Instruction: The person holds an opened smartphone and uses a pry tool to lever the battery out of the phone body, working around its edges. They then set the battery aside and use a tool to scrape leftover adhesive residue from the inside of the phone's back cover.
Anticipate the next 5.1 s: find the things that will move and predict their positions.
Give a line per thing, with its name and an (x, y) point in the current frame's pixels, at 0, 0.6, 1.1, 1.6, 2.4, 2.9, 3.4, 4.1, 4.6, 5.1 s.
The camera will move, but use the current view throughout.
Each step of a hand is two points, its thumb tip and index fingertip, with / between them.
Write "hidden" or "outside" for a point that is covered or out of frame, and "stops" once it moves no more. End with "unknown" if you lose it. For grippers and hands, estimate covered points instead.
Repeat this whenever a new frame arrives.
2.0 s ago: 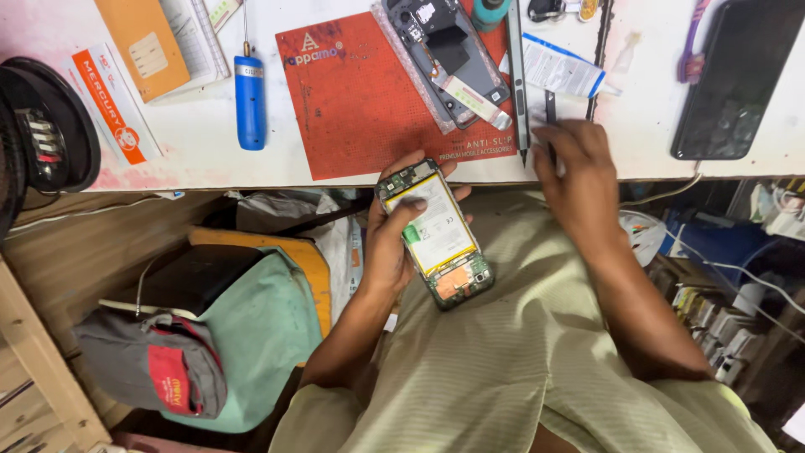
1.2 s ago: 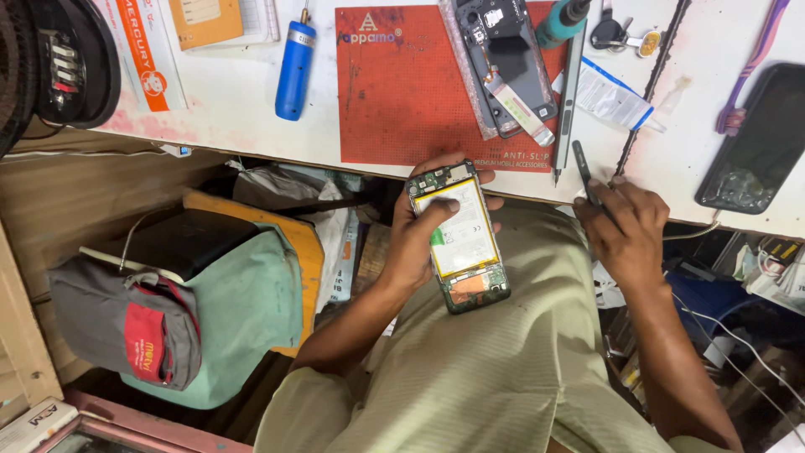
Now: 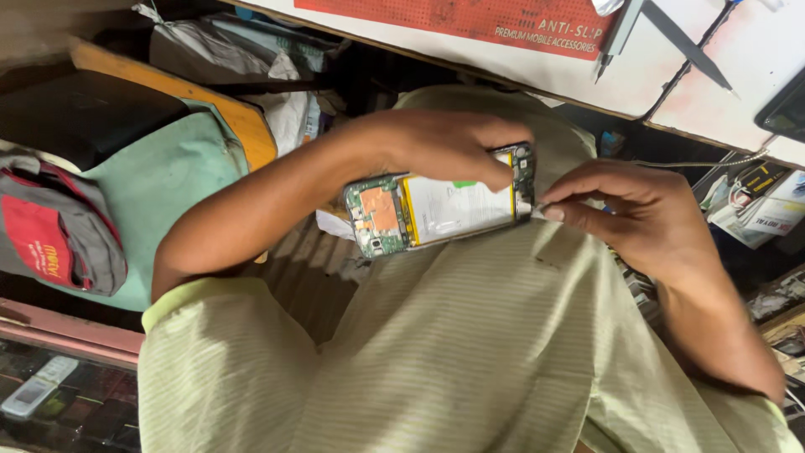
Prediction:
opened smartphone body: (440, 201) (450, 195) (452, 196) (454, 193) (454, 189) (459, 162) (486, 162) (497, 185) (497, 186) (484, 177)
white phone battery with yellow edges: (458, 199) (469, 197) (471, 197) (473, 194) (472, 189) (473, 156) (488, 160) (510, 183) (511, 183) (501, 169)
black tweezers: (688, 47) (688, 47) (688, 47) (688, 47) (688, 47) (688, 47) (643, 62) (730, 143) (713, 141) (686, 127)
small clear plastic pry card: (541, 214) (535, 212) (533, 212) (534, 208) (524, 199) (641, 88) (627, 60) stops
left hand: (505, 185)/(518, 166) (519, 176)/(518, 168) (517, 176)/(519, 166) (519, 172)/(522, 160) (517, 164)/(527, 146) (498, 120)/(530, 71) (510, 127)/(508, 76) (540, 169)/(562, 118) (541, 170)/(564, 117) (530, 149)/(548, 101)
right hand: (555, 211)/(550, 195) (545, 206)/(541, 183) (546, 204)/(542, 180) (545, 198)/(540, 176) (545, 192)/(542, 182) (663, 69)/(674, 54) (661, 106)/(662, 73) (674, 163)/(693, 142) (682, 159)/(695, 138) (672, 148)/(687, 141)

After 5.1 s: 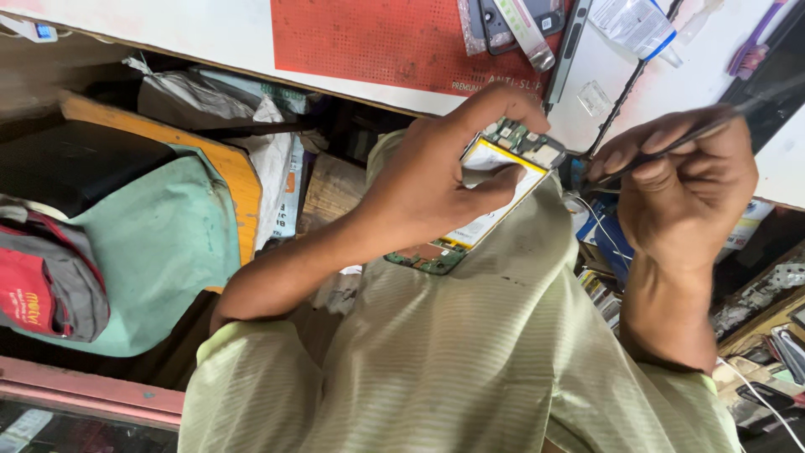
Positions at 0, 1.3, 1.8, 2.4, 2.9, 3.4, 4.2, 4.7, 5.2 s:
opened smartphone body: (478, 201) (527, 140) (529, 133) (521, 137) (485, 133) (461, 172) (462, 195) (464, 199) (471, 193)
white phone battery with yellow edges: (493, 193) hidden hidden hidden (493, 131) (470, 174) (474, 192) (474, 196) (479, 189)
black tweezers: (667, 146) (719, 95) (769, 98) (701, 82) (646, 144) (581, 217) hidden hidden (505, 253)
left hand: (519, 173)/(533, 129) (531, 139)/(542, 91) (528, 139)/(555, 95) (508, 146)/(542, 90) (491, 134)/(522, 62) (509, 144)/(539, 107) (510, 170)/(545, 143) (514, 170)/(542, 144) (517, 161)/(549, 137)
right hand: (650, 166)/(661, 160) (549, 123)/(561, 121) (551, 112)/(560, 115) (540, 108)/(557, 113) (574, 116)/(582, 102) (553, 176)/(534, 158) (541, 214)/(531, 189) (540, 225)/(523, 198) (538, 218)/(517, 191)

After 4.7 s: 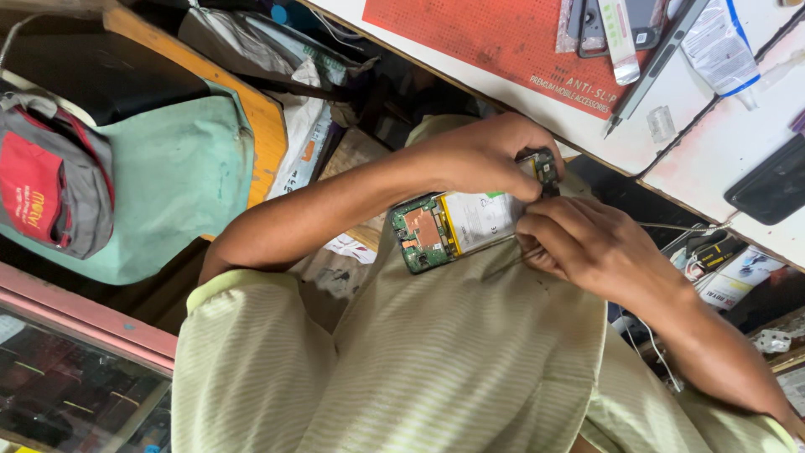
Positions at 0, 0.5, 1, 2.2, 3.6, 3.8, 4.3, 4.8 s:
opened smartphone body: (475, 213) (483, 209) (483, 207) (489, 198) (509, 153) (510, 165) (513, 184) (498, 194)
white phone battery with yellow edges: (485, 213) (490, 208) (492, 206) (497, 198) (532, 138) (539, 152) (551, 167) (542, 187)
black tweezers: hidden (538, 264) (519, 262) (536, 251) hidden (546, 188) stops
left hand: (528, 197)/(558, 180) (532, 190)/(565, 175) (535, 184)/(564, 173) (539, 171)/(566, 160) (543, 102)/(563, 48) (521, 118)/(557, 47) (516, 167)/(571, 81) (508, 179)/(554, 127)
right hand: (539, 252)/(531, 225) (539, 246)/(527, 217) (533, 234)/(528, 217) (539, 239)/(525, 210) (580, 159)/(584, 142) (513, 183)/(529, 162) (511, 199)/(520, 188) (509, 204)/(508, 206)

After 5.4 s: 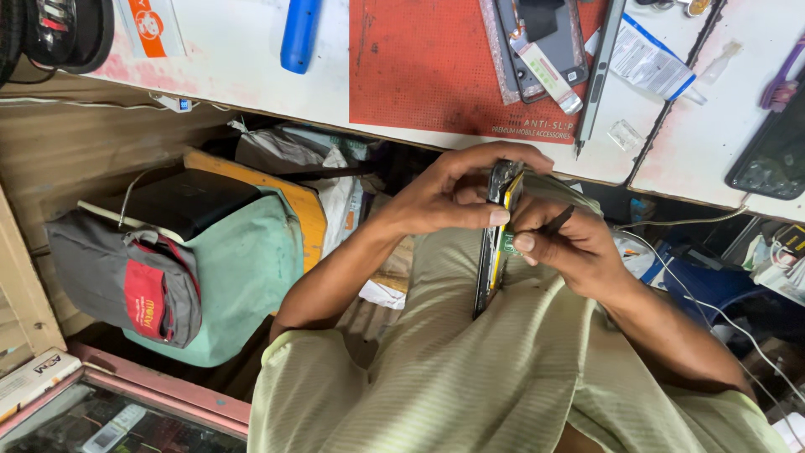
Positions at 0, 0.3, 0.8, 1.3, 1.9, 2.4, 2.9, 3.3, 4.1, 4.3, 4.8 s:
opened smartphone body: (494, 237) (498, 236) (494, 229) (454, 203) (416, 170) (423, 146) (510, 126) (537, 153) (540, 144) (519, 132) (415, 97)
white phone battery with yellow edges: (506, 229) (510, 229) (527, 230) (620, 176) (432, 46) (452, 41) stops
black tweezers: (553, 224) (560, 223) (589, 209) (711, 176) (465, 20) (531, 99) (676, 74) (733, 32) outside outside (690, 57)
left hand: (498, 220)/(530, 165) (506, 217)/(535, 163) (501, 205)/(533, 151) (434, 161)/(468, 96) (357, 140)/(405, 67) (357, 135)/(393, 46) (419, 202)/(415, 73) (485, 135)/(544, 115) (516, 146)/(525, 110) (497, 134)/(504, 94) (396, 91)/(402, 56)
right hand: (521, 242)/(525, 247) (525, 238)/(531, 248) (554, 237)/(557, 234) (678, 185)/(671, 195) (491, 30)/(481, 39) (539, 98)/(538, 96) (602, 108)/(596, 95) (610, 83)/(597, 69) (641, 199)/(643, 175) (656, 152)/(666, 150) (648, 95)/(676, 78)

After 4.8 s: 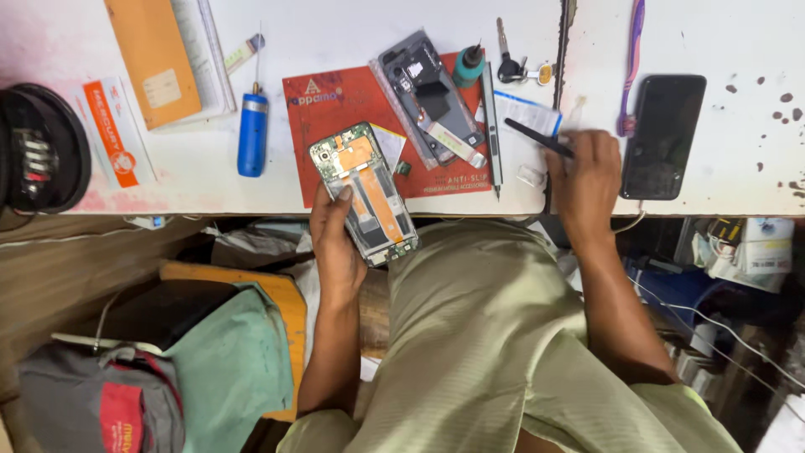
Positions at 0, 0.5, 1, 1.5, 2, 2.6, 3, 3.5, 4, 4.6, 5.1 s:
opened smartphone body: (364, 194) (419, 182) (472, 178) (486, 176) (489, 175) (492, 175) (494, 175) (494, 167) (493, 167) (480, 163) (458, 191)
left hand: (347, 193)/(347, 166) (394, 189)/(393, 157) (455, 185)/(460, 156) (471, 186)/(473, 155) (477, 184)/(477, 148) (480, 185)/(481, 149) (482, 184)/(479, 149) (481, 180)/(480, 146) (481, 182)/(480, 146) (467, 184)/(463, 150) (459, 222)/(428, 159)
right hand: (549, 156)/(565, 141) (545, 223)/(541, 210) (493, 184)/(499, 165) (494, 179)/(498, 169) (495, 177)/(498, 164) (499, 180)/(501, 169) (504, 185)/(506, 176) (514, 195)/(515, 186) (518, 200)/(519, 190) (517, 201)/(518, 194) (500, 201)/(504, 187)

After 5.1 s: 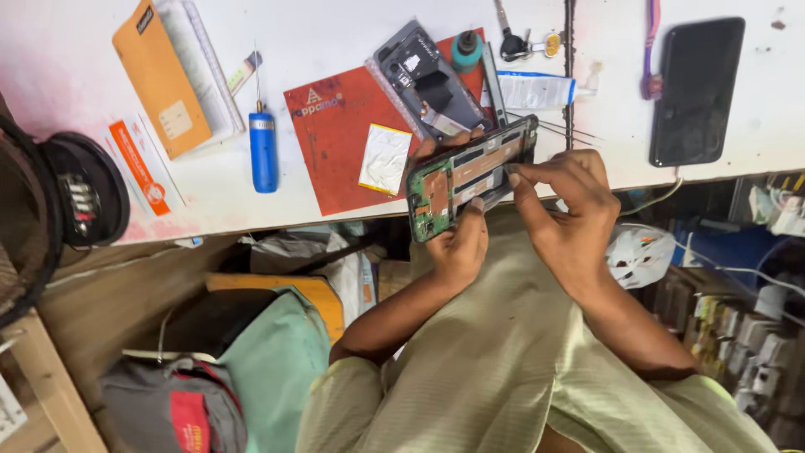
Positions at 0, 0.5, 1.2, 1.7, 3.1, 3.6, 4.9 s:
opened smartphone body: (472, 176) (455, 180) (452, 172) (505, 147) (534, 126) (566, 119) (519, 170)
left hand: (477, 208)/(437, 148) (463, 211)/(414, 165) (462, 199)/(413, 146) (512, 198)/(504, 80) (539, 168)/(528, 67) (562, 165)/(572, 62) (508, 176)/(489, 105)
right hand: (517, 181)/(521, 166) (507, 186)/(507, 172) (523, 184)/(529, 172) (522, 175)/(525, 157) (555, 182)/(560, 168) (587, 192)/(591, 184) (555, 140)/(564, 113)

